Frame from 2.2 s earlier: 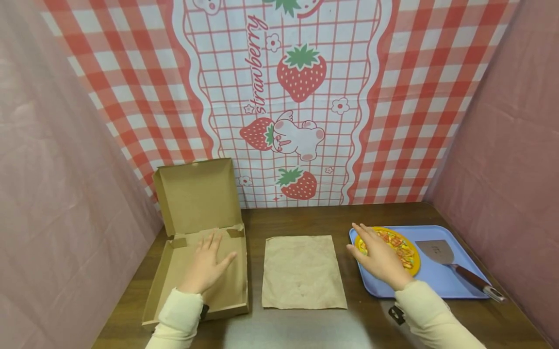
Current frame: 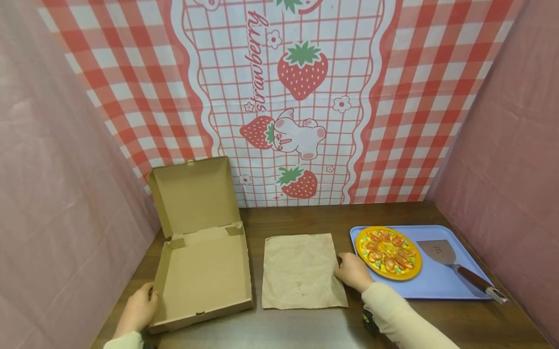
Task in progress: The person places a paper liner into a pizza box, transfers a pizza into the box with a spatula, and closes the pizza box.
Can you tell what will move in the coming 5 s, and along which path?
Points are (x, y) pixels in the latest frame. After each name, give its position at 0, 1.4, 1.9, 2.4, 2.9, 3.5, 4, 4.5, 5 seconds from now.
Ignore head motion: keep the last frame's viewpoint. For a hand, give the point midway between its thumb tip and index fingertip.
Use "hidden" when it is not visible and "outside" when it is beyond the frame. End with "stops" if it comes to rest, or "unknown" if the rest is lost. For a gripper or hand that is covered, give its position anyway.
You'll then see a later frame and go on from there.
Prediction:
brown paper liner: (302, 271) (303, 273) (306, 267) (309, 254) (290, 243) (258, 245) (235, 254) (223, 262) (216, 265)
right hand: (343, 263) (345, 264) (346, 254) (349, 243) (332, 233) (300, 233) (278, 240) (264, 248) (256, 252)

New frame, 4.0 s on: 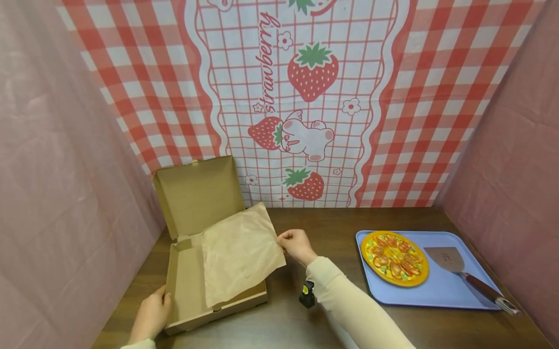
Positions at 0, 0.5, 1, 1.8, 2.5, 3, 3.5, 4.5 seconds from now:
brown paper liner: (240, 254) (228, 261) (221, 264) (215, 271) (215, 274) stops
right hand: (283, 241) (269, 248) (261, 253) (261, 256) (259, 260) (258, 261) (258, 261) (365, 241)

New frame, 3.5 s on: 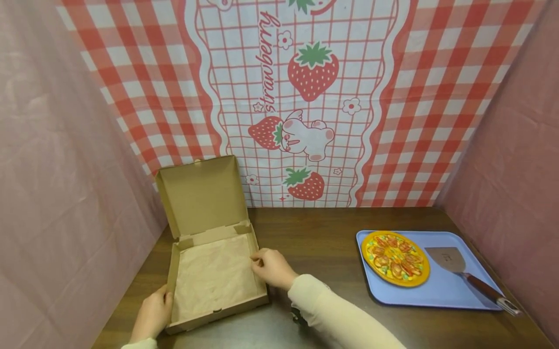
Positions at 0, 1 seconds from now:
right hand: (258, 260) (366, 241)

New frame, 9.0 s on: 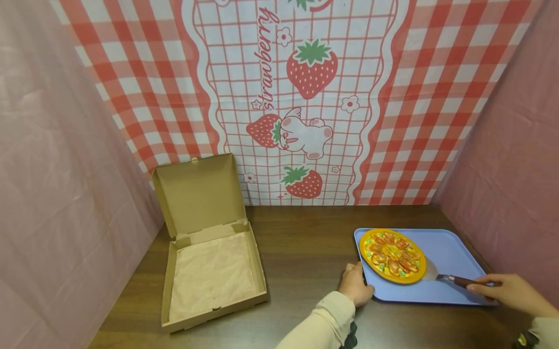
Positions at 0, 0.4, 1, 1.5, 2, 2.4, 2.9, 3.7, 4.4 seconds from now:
yellow toy pizza: (393, 256) (393, 256) (391, 255) (391, 256) (391, 255) (391, 254) (393, 253) (394, 237) (377, 224)
metal spatula with brown handle: (444, 277) (435, 273) (430, 271) (429, 272) (427, 270) (427, 271) (430, 269) (433, 256) (415, 241)
left hand: (371, 273) (371, 272) (372, 272) (372, 271) (372, 271) (371, 271) (371, 271) (372, 272) (350, 254)
right hand: (473, 284) (458, 279) (450, 278) (449, 277) (444, 276) (446, 278) (449, 276) (452, 263) (433, 248)

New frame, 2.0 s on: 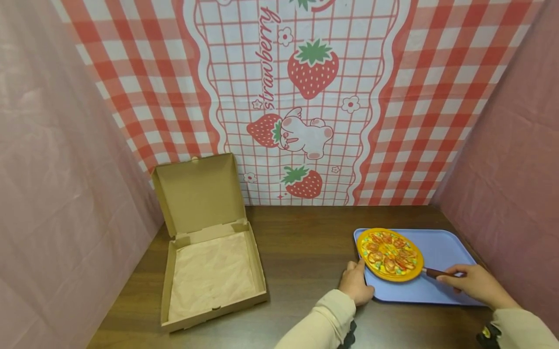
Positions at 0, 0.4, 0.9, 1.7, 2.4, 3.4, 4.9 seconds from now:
yellow toy pizza: (390, 255) (390, 254) (392, 253) (394, 238) (377, 224) (326, 220) (250, 234)
metal spatula with brown handle: (426, 270) (426, 271) (429, 269) (433, 256) (414, 242) (362, 230) (286, 234)
left hand: (371, 271) (370, 271) (371, 272) (372, 272) (350, 254) (244, 241) (170, 275)
right hand: (443, 276) (445, 278) (448, 276) (451, 263) (432, 248) (379, 236) (303, 234)

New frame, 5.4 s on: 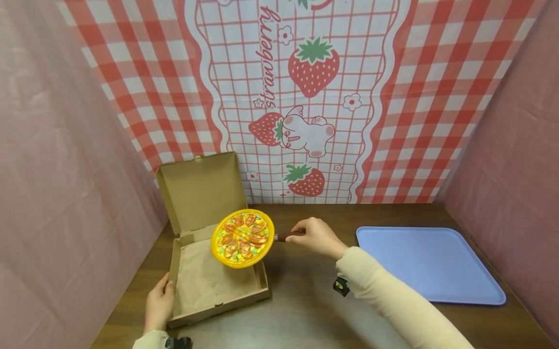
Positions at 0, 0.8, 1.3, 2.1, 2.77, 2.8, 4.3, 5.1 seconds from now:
yellow toy pizza: (243, 238) (222, 249) (217, 259) (211, 267) stops
metal spatula with brown handle: (278, 238) (257, 246) (248, 255) (242, 260) (243, 261) (243, 261) (246, 256) (247, 249)
right hand: (293, 237) (269, 247) (261, 256) (256, 262) (258, 262) (258, 263) (262, 258) (264, 251)

